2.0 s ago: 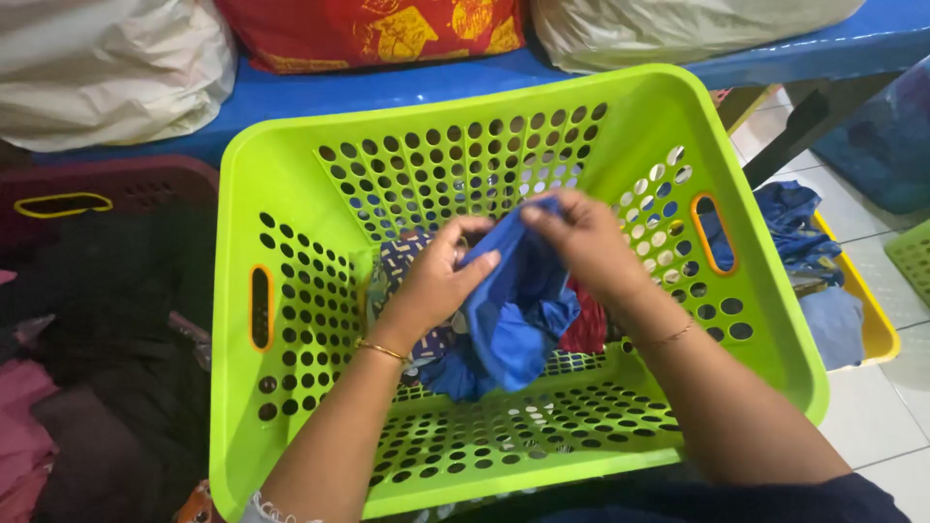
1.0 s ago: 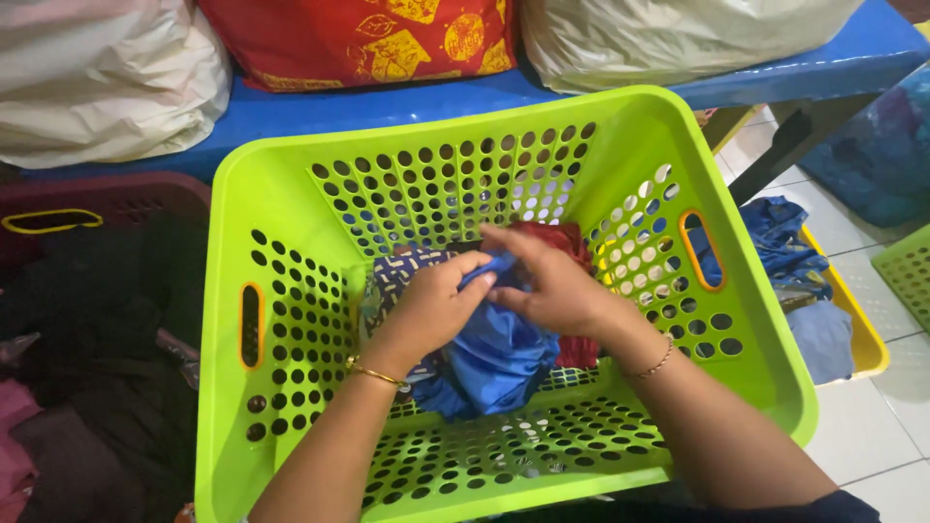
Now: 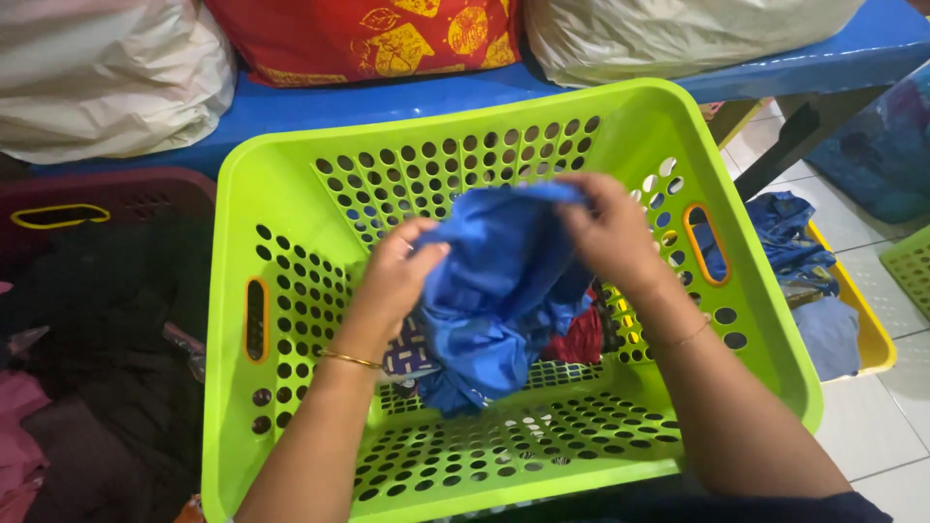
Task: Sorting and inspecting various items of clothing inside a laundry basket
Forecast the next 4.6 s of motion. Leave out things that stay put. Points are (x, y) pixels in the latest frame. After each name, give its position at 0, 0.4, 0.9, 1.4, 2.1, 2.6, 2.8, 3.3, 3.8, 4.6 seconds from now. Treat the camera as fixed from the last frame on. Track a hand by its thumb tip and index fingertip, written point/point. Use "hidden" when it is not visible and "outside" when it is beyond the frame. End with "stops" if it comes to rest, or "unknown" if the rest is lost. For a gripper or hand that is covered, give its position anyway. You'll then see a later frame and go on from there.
blue T-shirt with printed logo: (497, 291) (491, 323) (500, 283) (494, 288) (488, 321) (519, 298) (534, 289) (487, 294) (483, 293) (491, 317)
left hand: (447, 248)/(446, 231) (496, 271)/(494, 241) (459, 253)/(464, 237) (432, 224)/(434, 209) (478, 236)/(488, 231) (535, 345)/(522, 336) (531, 355)/(520, 331) (425, 203)/(415, 196) (416, 205)/(405, 198) (501, 264)/(496, 266)
right hand: (559, 210)/(554, 186) (511, 253)/(497, 238) (606, 173)/(592, 160) (585, 181)/(574, 171) (475, 279)/(482, 214) (549, 193)/(550, 179) (585, 171)/(587, 157) (527, 227)/(550, 162) (515, 239)/(505, 227) (506, 240)/(504, 242)

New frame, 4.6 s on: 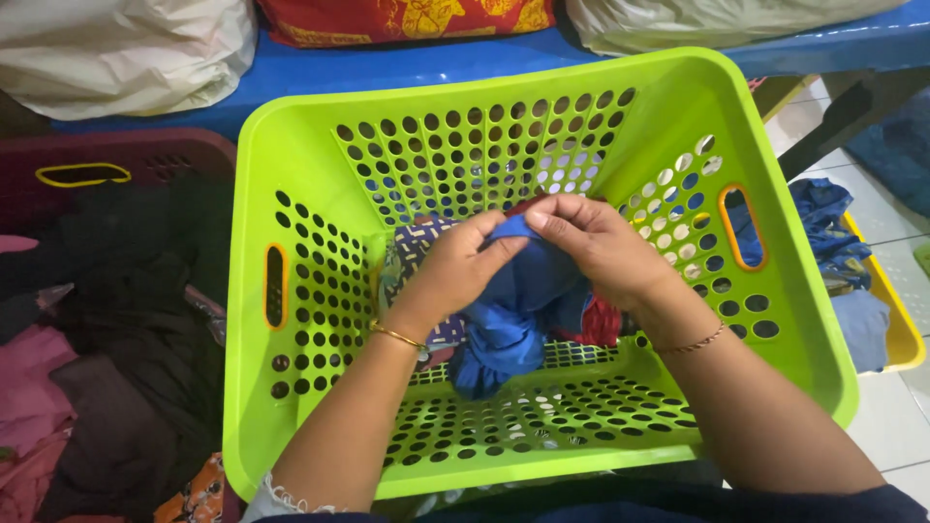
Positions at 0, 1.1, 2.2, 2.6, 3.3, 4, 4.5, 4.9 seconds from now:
blue T-shirt with printed logo: (511, 298) (498, 295) (499, 287) (496, 261) (500, 305) (498, 256) (548, 281) (488, 262)
left hand: (524, 243)/(518, 246) (484, 211)/(503, 215) (486, 188)/(502, 207) (452, 179)/(451, 165) (515, 254)/(505, 236) (470, 190)/(455, 182) (517, 304)/(507, 303) (463, 201)/(478, 192)
right hand: (531, 218)/(528, 221) (525, 245)/(516, 233) (518, 270)/(523, 234) (572, 206)/(576, 188) (510, 262)/(517, 210) (577, 174)/(568, 167) (627, 170)/(605, 170) (543, 265)/(537, 167)

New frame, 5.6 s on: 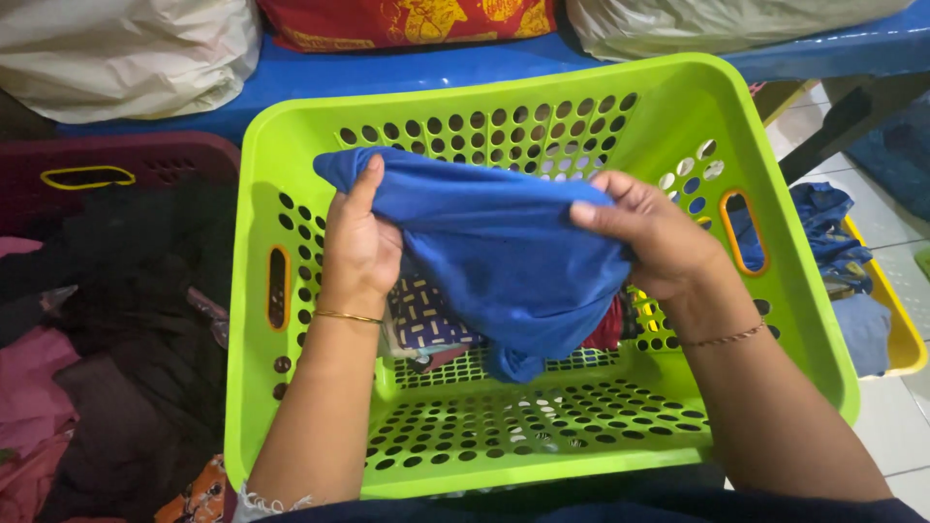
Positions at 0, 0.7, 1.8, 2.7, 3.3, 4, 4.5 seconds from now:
blue T-shirt with printed logo: (506, 254) (528, 228) (565, 252) (535, 272) (492, 250) (540, 278) (500, 271)
left hand: (381, 155)/(378, 164) (493, 206)/(507, 188) (509, 238)/(461, 177) (540, 249)/(505, 206) (447, 178)/(486, 179) (575, 304)/(533, 184) (487, 174)/(484, 180)
right hand: (577, 211)/(590, 203) (608, 166)/(601, 125) (617, 160)/(606, 162) (567, 180)/(574, 201) (521, 272)/(518, 213) (555, 208)/(578, 233) (532, 244)/(541, 183)

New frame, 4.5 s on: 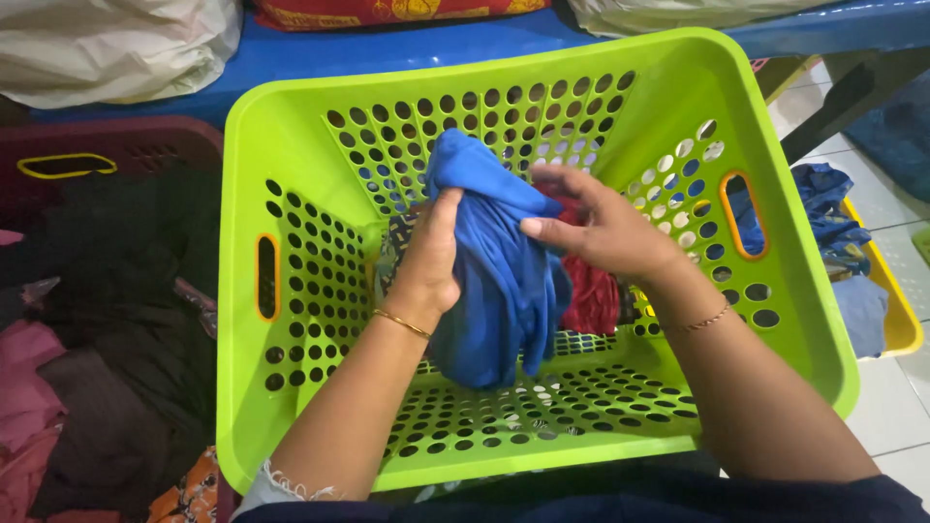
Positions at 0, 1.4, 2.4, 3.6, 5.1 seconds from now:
blue T-shirt with printed logo: (494, 261) (492, 253) (523, 255) (507, 298) (515, 292)
left hand: (479, 161)/(476, 168) (414, 160)/(476, 153) (458, 201)/(451, 188) (514, 237)/(506, 235) (485, 234)/(489, 215)
right hand: (527, 233)/(535, 170) (521, 238)/(516, 197) (587, 168)/(590, 145) (516, 275)/(519, 187) (547, 219)/(569, 250)

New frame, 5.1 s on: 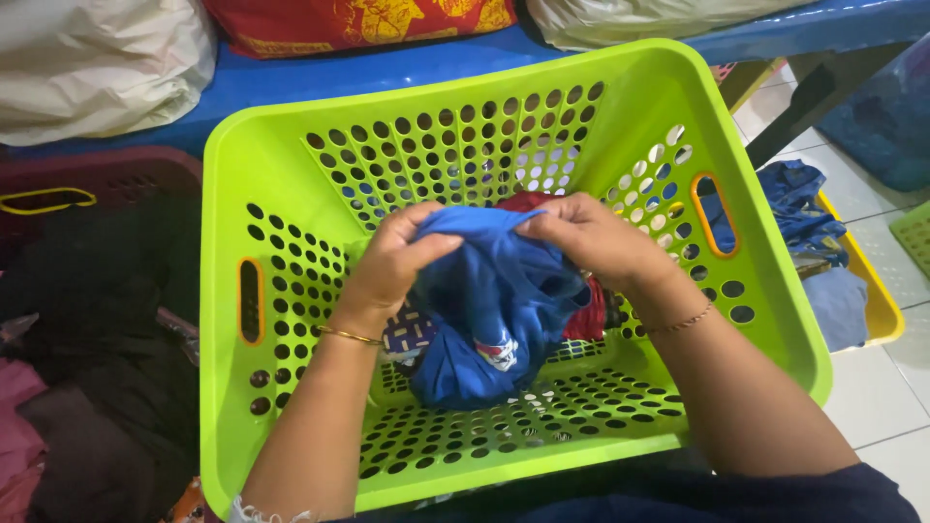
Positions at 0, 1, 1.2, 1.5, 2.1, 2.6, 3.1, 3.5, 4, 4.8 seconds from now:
blue T-shirt with printed logo: (491, 298) (505, 267) (506, 284) (492, 267) (502, 273) (474, 269) (494, 279) (493, 304) (455, 265) (431, 293)
left hand: (459, 243)/(463, 224) (440, 223)/(426, 201) (465, 263)/(457, 246) (395, 192)/(377, 185) (449, 214)/(438, 215) (323, 159)/(328, 188) (437, 204)/(454, 191) (497, 239)/(489, 223) (423, 174)/(430, 169) (289, 187)/(349, 221)
right hand: (518, 226)/(541, 254) (619, 145)/(609, 145) (590, 169)/(595, 169) (581, 162)/(590, 167) (593, 132)/(594, 152) (589, 200)/(585, 185) (566, 182)/(564, 175) (499, 247)/(513, 182) (493, 239)/(491, 239) (507, 279)/(476, 209)

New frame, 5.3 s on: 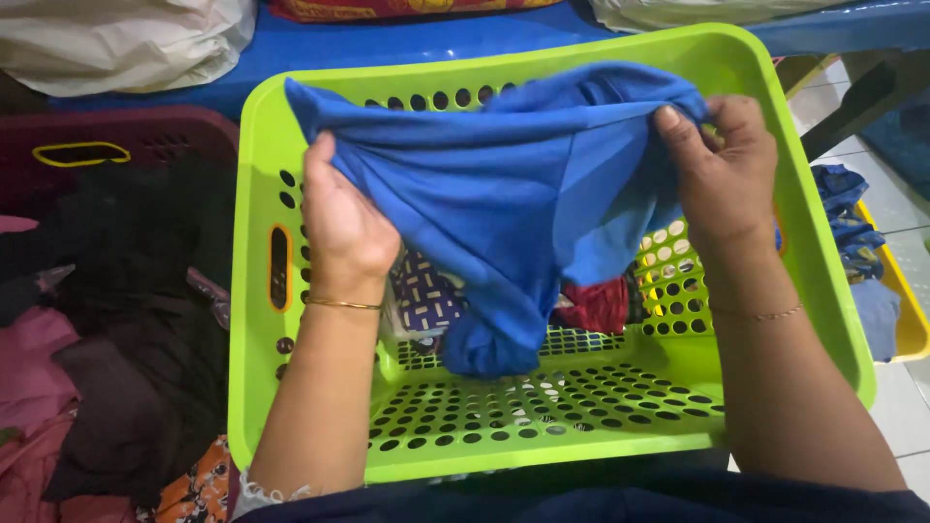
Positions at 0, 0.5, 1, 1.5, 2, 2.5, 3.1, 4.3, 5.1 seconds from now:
blue T-shirt with printed logo: (509, 196) (543, 291) (491, 268) (524, 259) (516, 270) (514, 269) (526, 284) (513, 300) (522, 298)
left hand: (323, 135)/(363, 102) (557, 265)/(507, 139) (496, 188)/(488, 175) (495, 226)/(477, 204) (524, 203)/(530, 201) (531, 221)/(524, 193) (554, 230)/(533, 198) (480, 176)/(496, 181) (550, 240)/(543, 201)
right hand: (665, 119)/(682, 121) (535, 216)/(536, 204) (546, 267)/(557, 241) (587, 171)/(597, 180) (571, 188)/(578, 153) (545, 226)/(547, 182) (542, 217)/(548, 198) (534, 270)/(528, 256) (544, 221)/(543, 227)

